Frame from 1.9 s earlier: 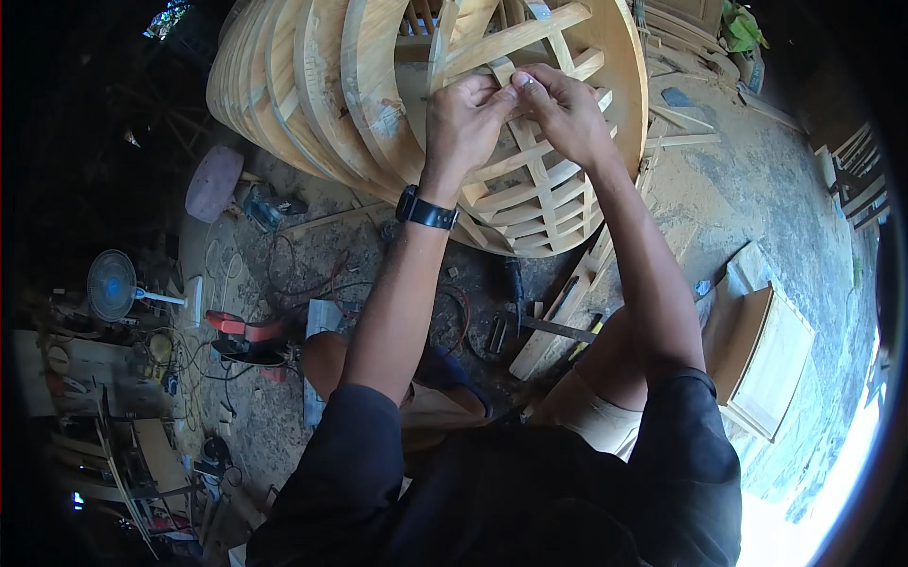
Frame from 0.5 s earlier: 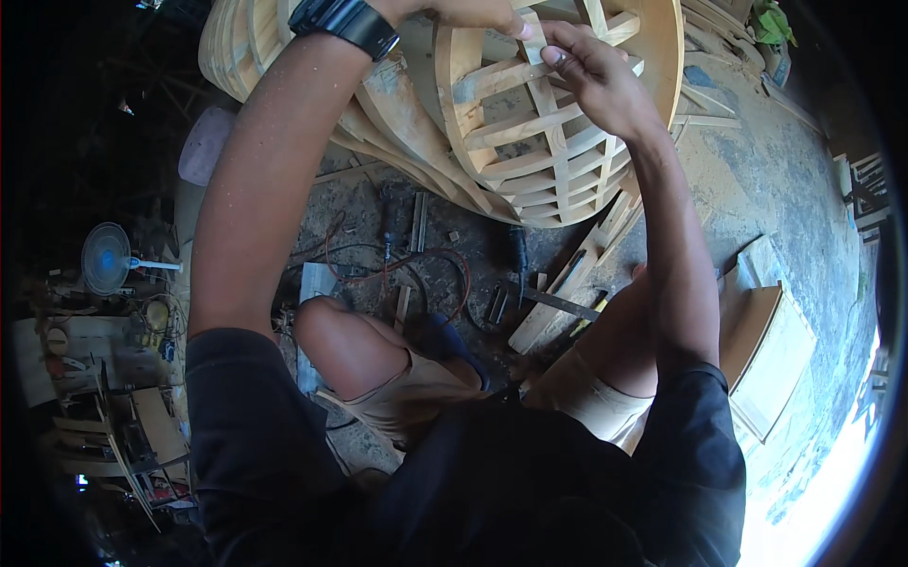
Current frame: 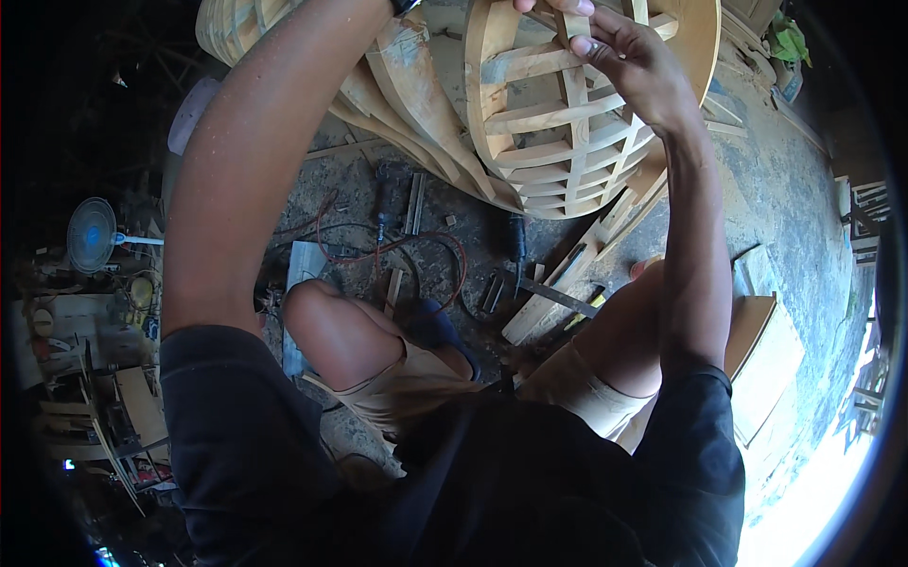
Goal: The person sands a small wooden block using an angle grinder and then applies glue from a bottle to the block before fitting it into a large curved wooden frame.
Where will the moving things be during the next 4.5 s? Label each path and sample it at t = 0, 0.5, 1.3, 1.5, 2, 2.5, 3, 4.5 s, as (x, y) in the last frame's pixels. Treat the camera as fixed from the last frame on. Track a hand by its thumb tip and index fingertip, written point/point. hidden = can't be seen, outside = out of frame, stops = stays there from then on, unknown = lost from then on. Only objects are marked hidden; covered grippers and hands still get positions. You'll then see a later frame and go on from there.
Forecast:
left hand: (585, 11)/(545, 6) (582, 1)/(554, 9) (588, 23)/(568, 10) (587, 22)/(575, 9) (573, 12)/(568, 7) outside/(548, 8) outside (576, 15)/(564, 10)
right hand: (567, 42)/(562, 37) (571, 38)/(551, 20) (562, 40)/(554, 35) (559, 37)/(556, 39) (558, 33)/(567, 46) (562, 36)/(550, 34) (563, 36)/(553, 35) (568, 42)/(545, 17)

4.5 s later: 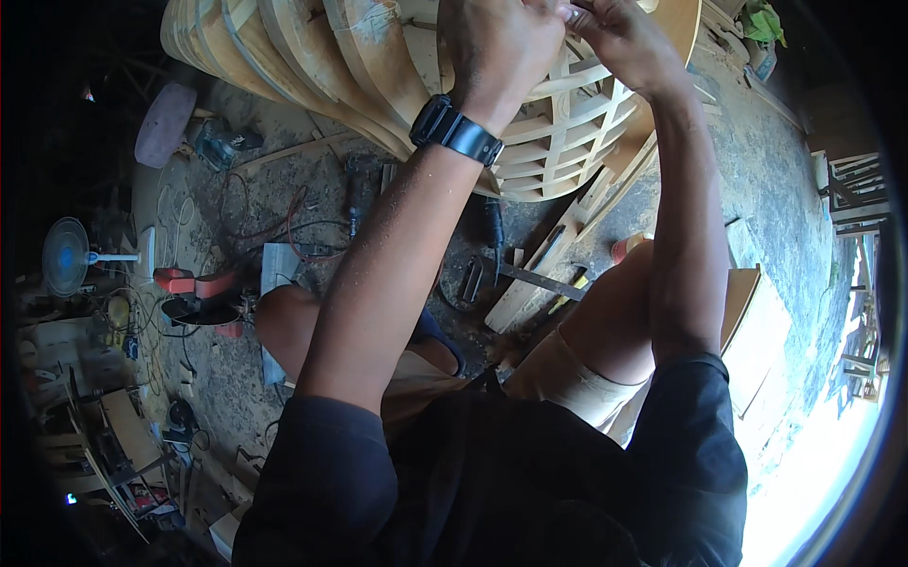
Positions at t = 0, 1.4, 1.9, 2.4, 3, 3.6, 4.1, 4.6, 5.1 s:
small wooden block: hidden outside outside (522, 69) (473, 192) (487, 215) (512, 245) stops
red and white glue bottle: (623, 251) hidden hidden hidden (637, 256) (703, 191) (561, 192) (540, 207) (578, 227)
left hand: outside outside outside (517, 73)/(529, 35) (470, 205)/(466, 173) (496, 235)/(493, 200) (515, 269)/(512, 230) (511, 259)/(506, 224) (516, 259)/(507, 229)
right hand: (545, 14)/outside outside (506, 1)/outside (493, 101)/(529, 70) (647, 271)/(627, 251) (721, 212)/(705, 175) (558, 188)/(584, 133) (524, 222)/(561, 161) (557, 236)/(580, 182)

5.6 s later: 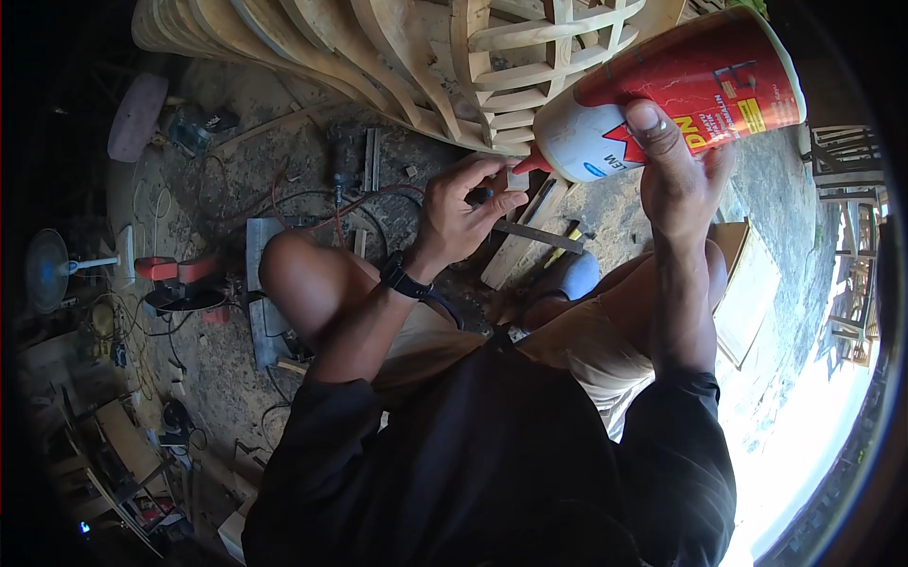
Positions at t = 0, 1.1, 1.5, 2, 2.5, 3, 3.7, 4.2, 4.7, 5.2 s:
small wooden block: (516, 180) (521, 189) (518, 188) (518, 181) (518, 183) (517, 183) (514, 182) (516, 183) (513, 182) (485, 159)
red and white glue bottle: (664, 99) (654, 101) (653, 104) (666, 103) (663, 100) (664, 103) (666, 106) (668, 109) (667, 109) (678, 112)
left hand: (520, 198)/(510, 165) (527, 204)/(517, 171) (521, 202)/(513, 172) (522, 200)/(512, 167) (527, 202)/(513, 167) (526, 201)/(511, 167) (524, 198)/(513, 164) (525, 200)/(514, 165) (524, 199)/(513, 163) (446, 154)/(476, 140)
right hand: (628, 112)/(635, 78) (602, 117)/(615, 94) (601, 121)/(615, 94) (657, 99)/(664, 74) (657, 98)/(666, 73) (657, 97)/(665, 69) (658, 101)/(668, 73) (655, 105)/(663, 76) (659, 104)/(668, 76) (710, 100)/(702, 73)

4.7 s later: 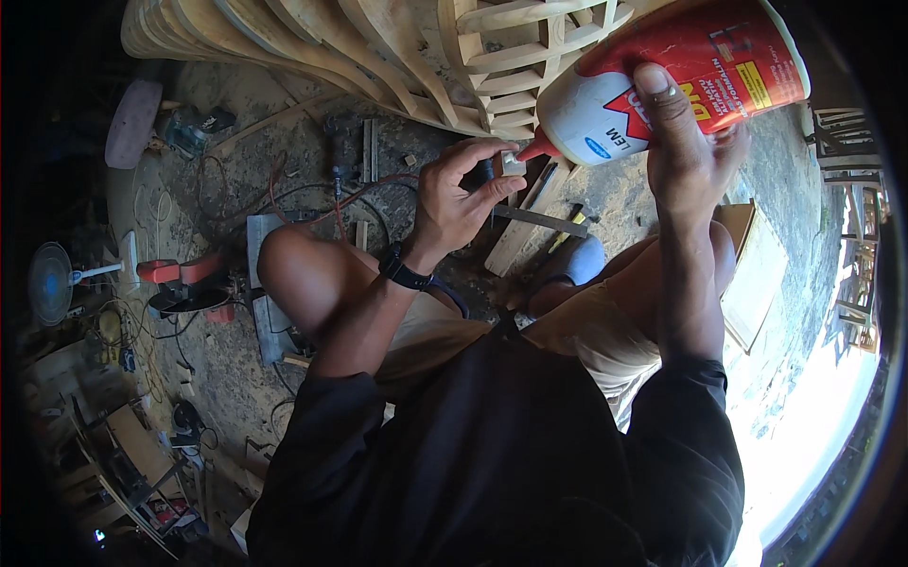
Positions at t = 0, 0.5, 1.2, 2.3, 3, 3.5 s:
small wooden block: (511, 164) (481, 142) (478, 140) (449, 144) (378, 108) (399, 121)
red and white glue bottle: (667, 82) (678, 86) (662, 87) (704, 91) (639, 171) (627, 201)
left hand: (523, 182)/(510, 146) (440, 140)/(471, 123) (435, 141)/(470, 128) (408, 147)/(439, 135) (347, 114)/(368, 97) (383, 123)/(392, 113)
right hand: (658, 77)/(666, 49) (711, 73)/(701, 46) (658, 87)/(661, 57) (735, 90)/(724, 68) (648, 167)/(638, 154) (636, 199)/(630, 188)

